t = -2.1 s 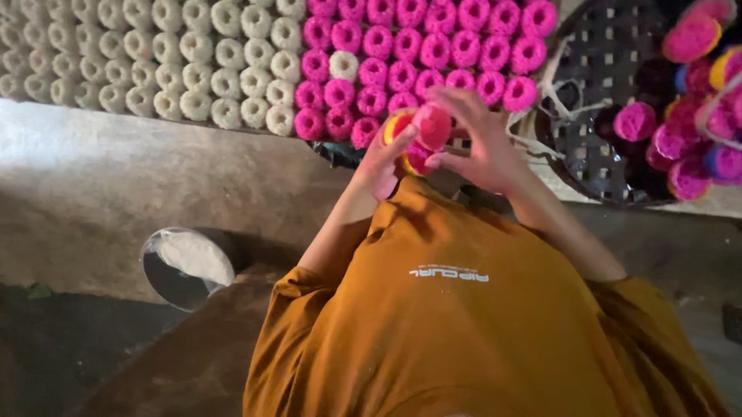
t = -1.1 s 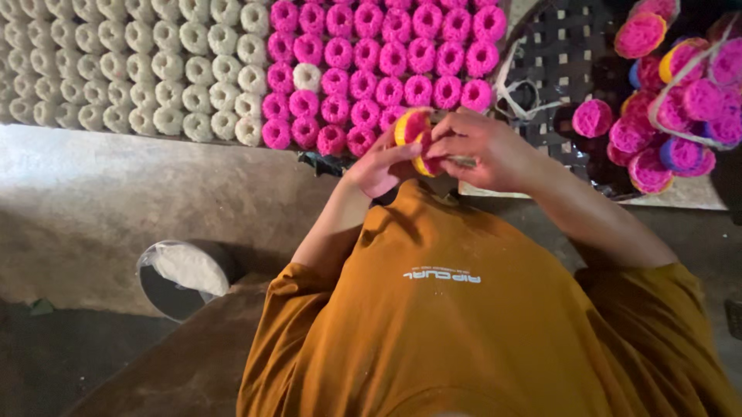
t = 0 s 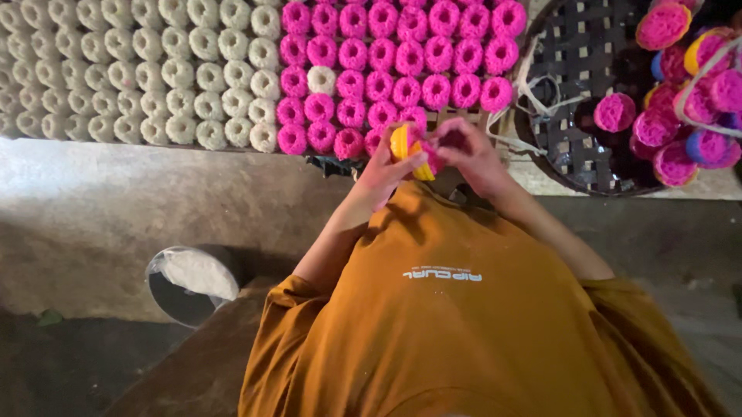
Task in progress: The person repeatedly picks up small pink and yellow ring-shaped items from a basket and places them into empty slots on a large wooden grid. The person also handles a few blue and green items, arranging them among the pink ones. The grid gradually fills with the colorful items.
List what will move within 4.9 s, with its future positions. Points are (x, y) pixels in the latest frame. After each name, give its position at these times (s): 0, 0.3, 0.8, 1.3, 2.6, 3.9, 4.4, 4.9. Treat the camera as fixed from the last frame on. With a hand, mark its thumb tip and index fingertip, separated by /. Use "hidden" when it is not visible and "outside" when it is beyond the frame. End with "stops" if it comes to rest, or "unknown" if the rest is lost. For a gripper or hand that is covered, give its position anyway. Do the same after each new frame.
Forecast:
yellow plastic mold: (420, 162) (417, 158) (397, 148) (423, 156) (591, 70) (567, 65) (633, 40) hidden
yellow plastic mold: (401, 141) (399, 138) (386, 137) (399, 135) (427, 150) (432, 127) (632, 26) hidden
pink ring cracker: (431, 155) (431, 151) (454, 131) (450, 129) hidden hidden (400, 135) (400, 135)
pink ring cracker: (412, 138) (410, 136) (406, 135) (402, 135) (448, 140) hidden (401, 161) (401, 161)
pink plastic mold: (614, 112) (614, 112) (614, 112) (614, 112) (614, 112) (614, 112) (614, 112) (532, 122)
pink ring cracker: (614, 111) (614, 111) (614, 111) (614, 111) (614, 111) (614, 111) (614, 111) (533, 121)
left hand: (421, 155)/(412, 124) (414, 153)/(408, 127) (415, 154)/(389, 117) (406, 147)/(410, 121) (411, 131)/(441, 130) (418, 113)/(442, 113) (486, 127)/(505, 123) (532, 140)/(537, 82)
right hand: (444, 150)/(442, 137) (438, 144)/(435, 133) (457, 128)/(467, 111) (443, 132)/(454, 101) (460, 141)/(457, 129) (548, 87)/(578, 26) (551, 84)/(577, 28) unknown

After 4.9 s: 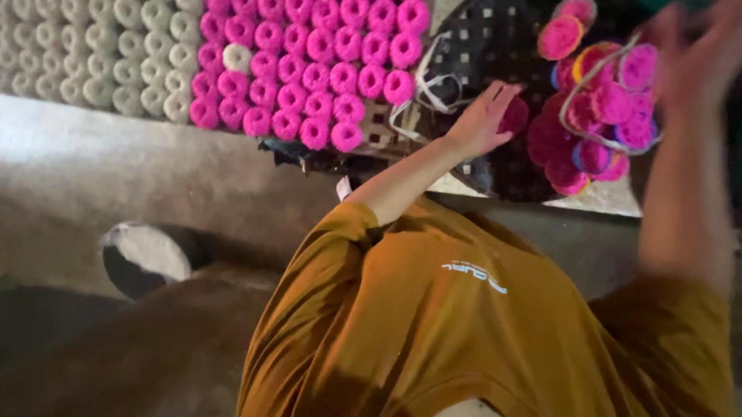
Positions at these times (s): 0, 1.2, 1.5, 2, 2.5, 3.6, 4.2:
pink plastic mold: (512, 115) (351, 145) (359, 137) (373, 134) (385, 129) (429, 144) (395, 137)
pink ring cracker: (514, 114) (379, 141) (435, 112) (419, 120) (466, 124) stops
white string: (427, 90) (427, 90) (427, 90) (427, 90) (465, 92) (549, 28) (490, 53)
left hand: (513, 140)/(524, 82) (403, 147)/(405, 123) (395, 148)/(389, 121) (395, 144)/(391, 117) (401, 146)/(397, 115) (414, 172)/(410, 128) (403, 170)/(403, 124)

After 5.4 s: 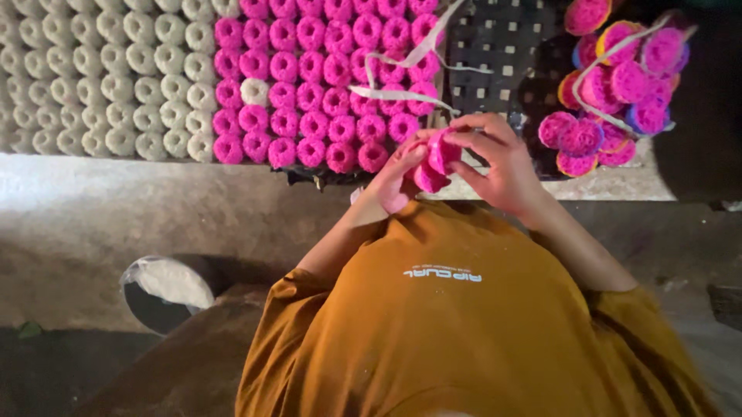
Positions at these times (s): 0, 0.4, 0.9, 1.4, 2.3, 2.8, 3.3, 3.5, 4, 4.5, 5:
pink plastic mold: (428, 175) (426, 204) (425, 199) (410, 159) (419, 113) (399, 120) (387, 142) (391, 149) (371, 147) (376, 153) (376, 155)
pink ring cracker: (403, 127) (403, 127) (403, 127) (403, 127) (403, 127) (403, 127) (403, 127) (403, 127) (403, 127) (403, 127) (445, 119)
pink plastic mold: (441, 151) (432, 176) (424, 172) (415, 130) (424, 80) (398, 89) (381, 116) (386, 122) (366, 120) (376, 124) (376, 126)
pink ring cracker: (449, 148) (444, 176) (438, 168) (431, 128) (458, 75) (477, 98) (435, 149) stops
left hand: (421, 149)/(439, 137) (434, 180)/(442, 167) (431, 172)/(437, 160) (430, 143)/(420, 117) (447, 86)/(439, 70) (414, 97)/(404, 79) (394, 119)/(385, 102) (396, 123)/(388, 107) (363, 119)/(363, 107) (365, 123)/(368, 111) (360, 125)/(366, 113)
right hand: (448, 167)/(448, 136) (446, 191)/(442, 174) (444, 184)/(444, 166) (439, 142)/(440, 127) (492, 67)/(473, 71) (476, 100)/(484, 81) (437, 146)/(449, 138) (447, 129)/(457, 123) (444, 148)/(449, 140) (449, 120)/(461, 116) (455, 121)/(470, 123)

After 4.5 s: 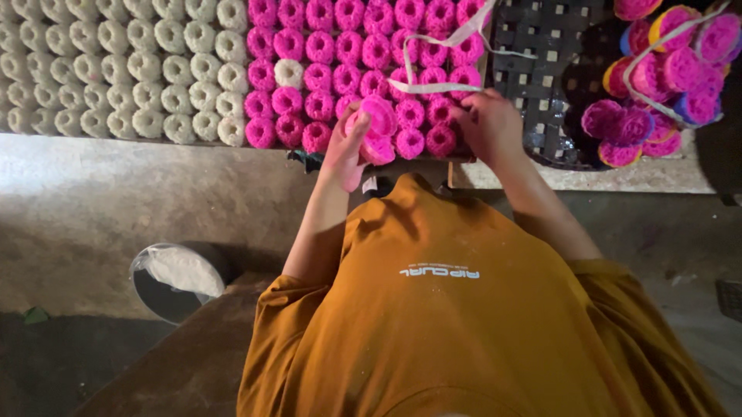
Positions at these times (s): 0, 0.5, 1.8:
pink plastic mold: (376, 147) (375, 150) (349, 159)
pink plastic mold: (374, 117) (375, 120) (340, 131)
left hand: (363, 116)/(367, 103) (358, 119)/(364, 105) (323, 136)/(331, 121)
right hand: (451, 112)/(464, 107) (457, 113)/(473, 115) (434, 141)/(423, 132)

